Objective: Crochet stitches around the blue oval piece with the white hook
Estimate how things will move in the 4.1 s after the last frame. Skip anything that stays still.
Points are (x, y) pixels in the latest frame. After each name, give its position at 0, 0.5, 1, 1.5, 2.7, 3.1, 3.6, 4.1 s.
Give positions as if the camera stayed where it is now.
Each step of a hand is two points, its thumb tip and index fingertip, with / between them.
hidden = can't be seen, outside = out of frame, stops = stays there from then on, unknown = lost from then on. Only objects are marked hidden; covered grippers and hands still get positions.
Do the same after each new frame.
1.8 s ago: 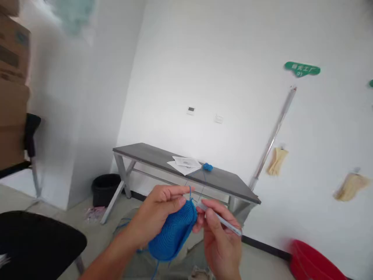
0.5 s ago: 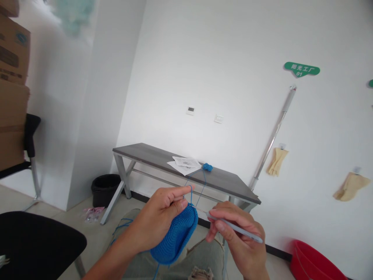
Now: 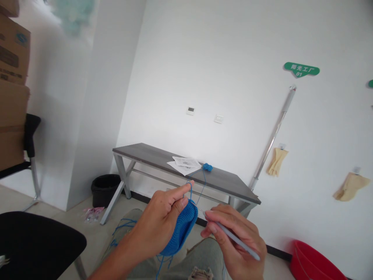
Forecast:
blue oval crochet piece: (182, 229) (185, 222) (187, 231) (186, 230) (181, 241) (175, 241) (174, 231) (175, 227)
white crochet hook: (228, 233) (210, 230) (214, 222) (215, 222) (214, 241) (206, 239) (213, 245) (218, 246)
left hand: (189, 198)/(195, 184) (190, 197)/(196, 184) (195, 201)/(191, 181) (193, 198)/(190, 182) (201, 202)/(194, 185) (198, 205)/(195, 189) (192, 203)/(188, 187) (189, 203)/(192, 191)
right hand: (211, 223)/(205, 215) (198, 219)/(193, 208) (200, 211)/(199, 202) (201, 211)/(201, 202) (201, 221)/(201, 212) (199, 226)/(195, 221) (205, 231)/(198, 225) (211, 237)/(200, 231)

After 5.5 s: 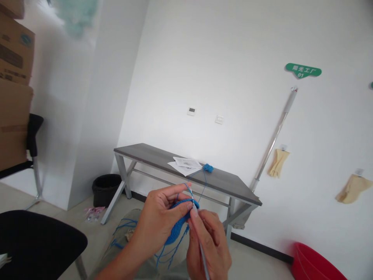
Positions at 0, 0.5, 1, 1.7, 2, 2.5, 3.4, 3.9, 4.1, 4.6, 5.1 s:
blue oval crochet piece: (178, 224) (174, 232) (174, 238) (169, 239) (169, 240) (168, 240) (179, 243) (185, 238) (187, 235) (184, 240) (185, 239)
white crochet hook: (200, 237) (212, 243) (230, 239) (241, 245) (242, 244) (242, 243) (211, 218) (212, 222) (212, 222) (212, 220) (211, 216)
left hand: (197, 202)/(193, 186) (199, 207)/(194, 192) (199, 215)/(196, 199) (195, 221)/(194, 209) (193, 222)/(193, 210) (191, 224)/(190, 217) (199, 212)/(193, 210) (197, 205)/(194, 205) (191, 202)/(194, 205) (195, 201)/(194, 202) (197, 203)/(193, 196)
right hand: (194, 223)/(192, 214) (203, 232)/(197, 218) (217, 232)/(212, 220) (223, 240)/(216, 231) (224, 239)/(217, 228) (226, 244)/(218, 233) (207, 214)/(202, 205) (200, 215)/(203, 205) (201, 215)/(204, 204) (202, 215)/(204, 205) (203, 212)/(204, 202)

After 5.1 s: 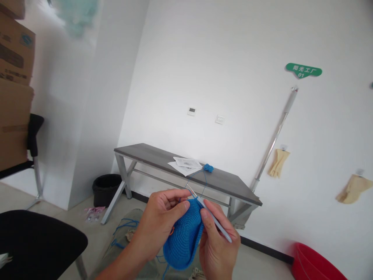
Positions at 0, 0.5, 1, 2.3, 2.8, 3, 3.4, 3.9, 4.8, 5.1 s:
blue oval crochet piece: (184, 236) (178, 242) (177, 246) (184, 229) (187, 222) (187, 216) (188, 218) (184, 231) (182, 234) (181, 235)
white crochet hook: (210, 215) (213, 221) (226, 223) (238, 236) (237, 236) (232, 234) (214, 227) (210, 224) (210, 226) (209, 227)
left hand: (196, 201)/(192, 195) (195, 203)/(194, 195) (195, 207)/(194, 197) (184, 206)/(193, 195) (187, 202)/(200, 192) (187, 201)/(200, 193) (190, 200)/(200, 193) (191, 199)/(192, 191) (186, 200)/(184, 169) (185, 198)/(182, 170)
right hand: (202, 211)/(203, 201) (201, 216)/(205, 208) (215, 220)/(212, 212) (219, 224)/(217, 220) (220, 221)/(218, 218) (215, 220)/(213, 217) (202, 212)/(200, 205) (199, 215)/(199, 206) (198, 217)/(199, 209) (197, 218)/(198, 210)

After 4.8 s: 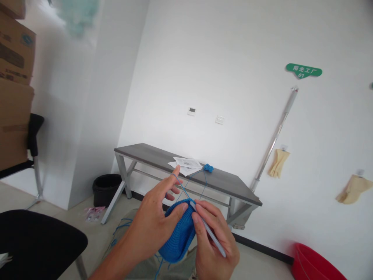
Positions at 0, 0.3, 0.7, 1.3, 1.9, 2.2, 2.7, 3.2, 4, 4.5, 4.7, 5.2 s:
blue oval crochet piece: (179, 234) (178, 235) (176, 236) (170, 241) (168, 237) (168, 230) (168, 229) (174, 226) (168, 239) (166, 241) (164, 240) (163, 242)
white crochet hook: (206, 226) (205, 227) (206, 227) (203, 241) (210, 243) (212, 242) (216, 222) (198, 235) (222, 232) (228, 233) stops
left hand: (183, 200)/(182, 171) (182, 199)/(180, 171) (191, 198)/(178, 173) (192, 203)/(184, 179) (189, 203)/(181, 178) (185, 203)/(182, 178) (184, 204)/(184, 182) (190, 203)/(184, 181) (189, 210)/(190, 190) (189, 214)/(191, 194) (190, 217)/(190, 198) (187, 220)/(189, 205)
right hand: (195, 217)/(196, 209) (194, 218)/(195, 211) (194, 216)/(196, 209) (193, 227)/(195, 220) (202, 234)/(196, 226) (205, 243)/(196, 232) (212, 213)/(202, 215) (189, 219)/(187, 210) (211, 228)/(207, 220) (216, 230)/(211, 222) (215, 232)/(212, 225) (218, 233)/(214, 226)

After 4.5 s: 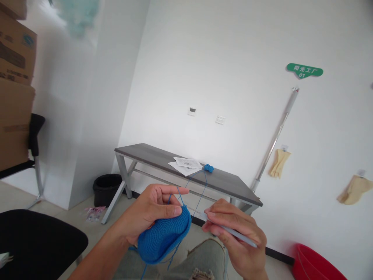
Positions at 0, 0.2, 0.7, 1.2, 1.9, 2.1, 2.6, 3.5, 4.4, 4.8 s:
blue oval crochet piece: (164, 236) (162, 236) (161, 237) (167, 236) (175, 232) (178, 228) (175, 232) (174, 238) (172, 237) (174, 232)
white crochet hook: (224, 228) (226, 229) (227, 227) (200, 214) (206, 218) (208, 218) (207, 222) (215, 226) (217, 227) (219, 227)
left hand: (187, 211)/(189, 192) (187, 213)/(188, 196) (185, 216)/(187, 202) (190, 211)/(189, 199) (192, 204)/(188, 191) (191, 201)/(187, 190) (190, 197)/(187, 188) (188, 200)/(185, 188) (185, 201)/(184, 191) (182, 197)/(184, 187)
right hand: (213, 225)/(207, 217) (212, 227)/(208, 221) (215, 229)/(210, 222) (203, 208)/(195, 209) (194, 212)/(199, 205) (197, 211)/(202, 204) (198, 215)/(199, 208) (202, 217)/(201, 212) (205, 224)/(201, 218) (207, 221)/(202, 217)

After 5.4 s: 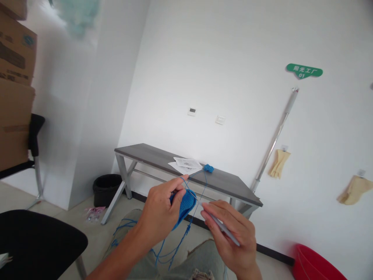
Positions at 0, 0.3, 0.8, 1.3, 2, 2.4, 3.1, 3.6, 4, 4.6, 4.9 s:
blue oval crochet piece: (185, 206) (187, 194) (189, 201) (192, 203) (186, 228) (178, 232) (173, 221) (175, 223) (179, 223) (175, 233) (175, 236)
white crochet hook: (217, 222) (213, 212) (222, 213) (212, 213) (217, 219) (210, 235) (229, 252) (227, 220) (208, 220) (205, 228) (222, 229)
left hand: (183, 188)/(189, 194) (184, 179)/(193, 180) (188, 179)/(193, 169) (190, 185)/(197, 175) (202, 196)/(196, 176) (202, 199)/(199, 183) (191, 202)/(192, 192) (189, 204)/(189, 207) (192, 200)/(193, 201) (196, 205)/(194, 187) (196, 211)/(195, 192)
right hand: (206, 214)/(201, 207) (205, 204)/(200, 197) (211, 206)/(209, 198) (203, 206)/(200, 197) (204, 207)/(206, 200) (202, 223)/(204, 214) (211, 237)/(203, 225) (223, 212)/(213, 211) (199, 209)/(199, 204) (195, 225)/(198, 215) (209, 226)/(209, 217)

